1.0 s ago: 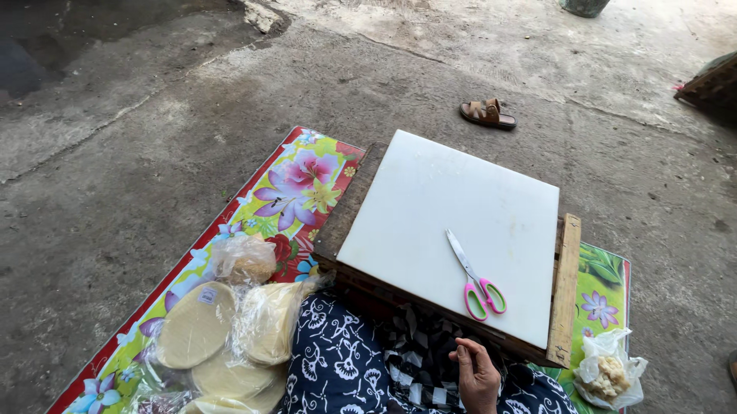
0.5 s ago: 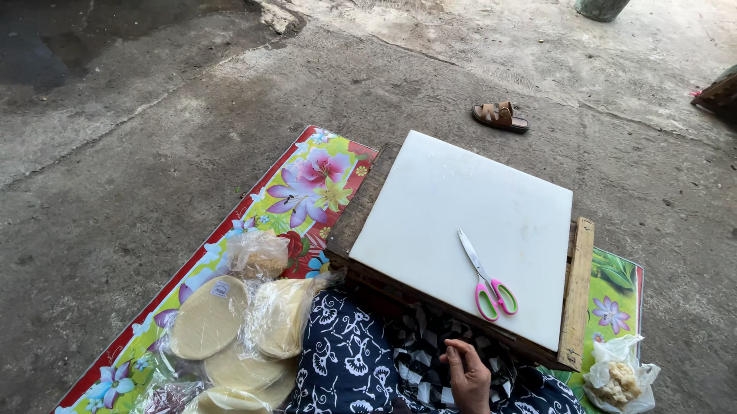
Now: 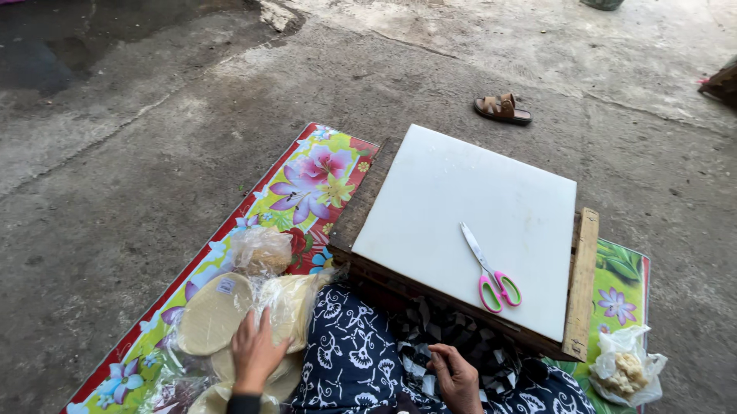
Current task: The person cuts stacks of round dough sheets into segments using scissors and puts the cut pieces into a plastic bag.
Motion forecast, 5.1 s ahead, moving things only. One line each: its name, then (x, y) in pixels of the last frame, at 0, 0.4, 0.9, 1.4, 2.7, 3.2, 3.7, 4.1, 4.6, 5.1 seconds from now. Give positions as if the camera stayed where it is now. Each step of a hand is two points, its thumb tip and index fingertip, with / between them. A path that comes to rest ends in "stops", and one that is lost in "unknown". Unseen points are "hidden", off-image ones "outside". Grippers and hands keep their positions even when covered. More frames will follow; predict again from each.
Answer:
stack of round dough sheets: (288, 310) (288, 310) (294, 285) (459, 203) (440, 257) (429, 259) (432, 254) (412, 308) (455, 328) (566, 228)
clear plastic bag: (293, 306) (293, 306) (311, 280) (487, 191) (458, 252) (447, 269) (455, 273) (461, 307) (378, 316) (433, 338)
left hand: (284, 341)/(259, 310) (224, 291)/(199, 286) (273, 288)/(277, 290) (418, 185)/(416, 181) (480, 310)/(477, 304) (398, 285)/(394, 285) (389, 287)/(402, 281) (346, 279)/(357, 268) (312, 313)/(321, 315) (305, 319)/(307, 307)
right hand: (436, 353)/(433, 347) (453, 354)/(451, 348) (440, 359)/(438, 353) (451, 360)/(449, 353) (478, 323)/(478, 311) (440, 313)/(448, 277) (439, 296)/(438, 267) (450, 323)/(435, 300) (505, 312)/(486, 300) (561, 241)/(558, 225)

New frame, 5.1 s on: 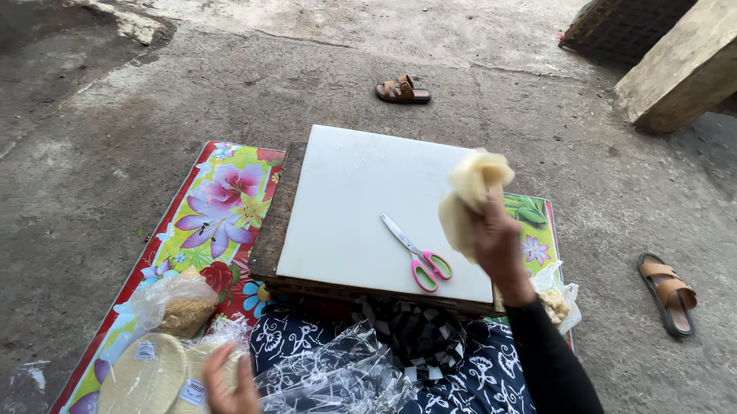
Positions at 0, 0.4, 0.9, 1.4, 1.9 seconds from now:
stack of round dough sheets: (472, 201) (369, 255) (370, 265) (356, 267) (355, 268)
pink-handled scissors: (418, 254) (418, 254) (431, 260) (439, 253) (482, 226)
left hand: (247, 361)/(247, 347) (323, 283)/(353, 285) (353, 287)/(349, 278) (330, 282)/(322, 270) (331, 285)/(321, 276)
right hand: (470, 214)/(465, 200) (373, 292)/(364, 273) (422, 269)/(428, 243) (441, 267)/(452, 252) (408, 261)/(415, 247)

